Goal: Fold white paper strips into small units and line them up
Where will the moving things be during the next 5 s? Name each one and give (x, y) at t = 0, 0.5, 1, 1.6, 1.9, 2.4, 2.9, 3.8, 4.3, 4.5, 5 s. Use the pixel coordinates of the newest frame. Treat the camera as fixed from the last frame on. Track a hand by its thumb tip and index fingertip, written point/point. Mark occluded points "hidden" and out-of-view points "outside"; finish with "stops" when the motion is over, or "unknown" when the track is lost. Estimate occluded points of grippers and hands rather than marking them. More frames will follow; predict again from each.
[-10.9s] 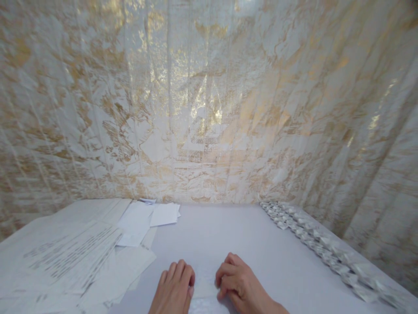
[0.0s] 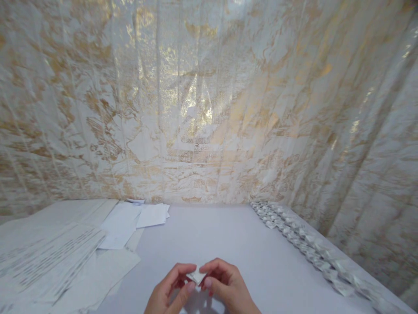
white paper strip: (197, 277) (195, 295) (198, 304) (198, 301) (198, 300) (196, 304) (198, 297) (201, 304) (200, 305) (200, 307) (199, 303)
right hand: (204, 283)/(199, 275) (204, 298)/(194, 290) (202, 297)/(196, 297) (205, 284)/(201, 287) (205, 282)/(202, 283) (208, 287)/(202, 278) (204, 295)/(200, 280) (204, 285)/(203, 284) (205, 282)/(203, 284) (208, 284)/(203, 282) (210, 290)/(199, 288)

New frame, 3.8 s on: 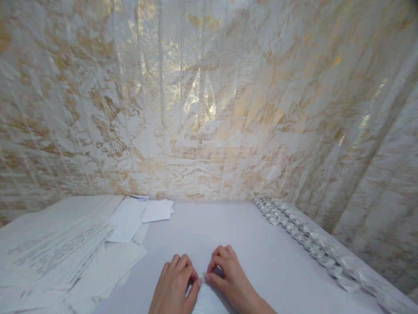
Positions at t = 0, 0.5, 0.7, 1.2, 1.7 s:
left hand: (197, 279)/(197, 288) (195, 280)/(197, 286) (193, 282)/(197, 284) (193, 283)/(201, 279) (198, 283)/(201, 282)

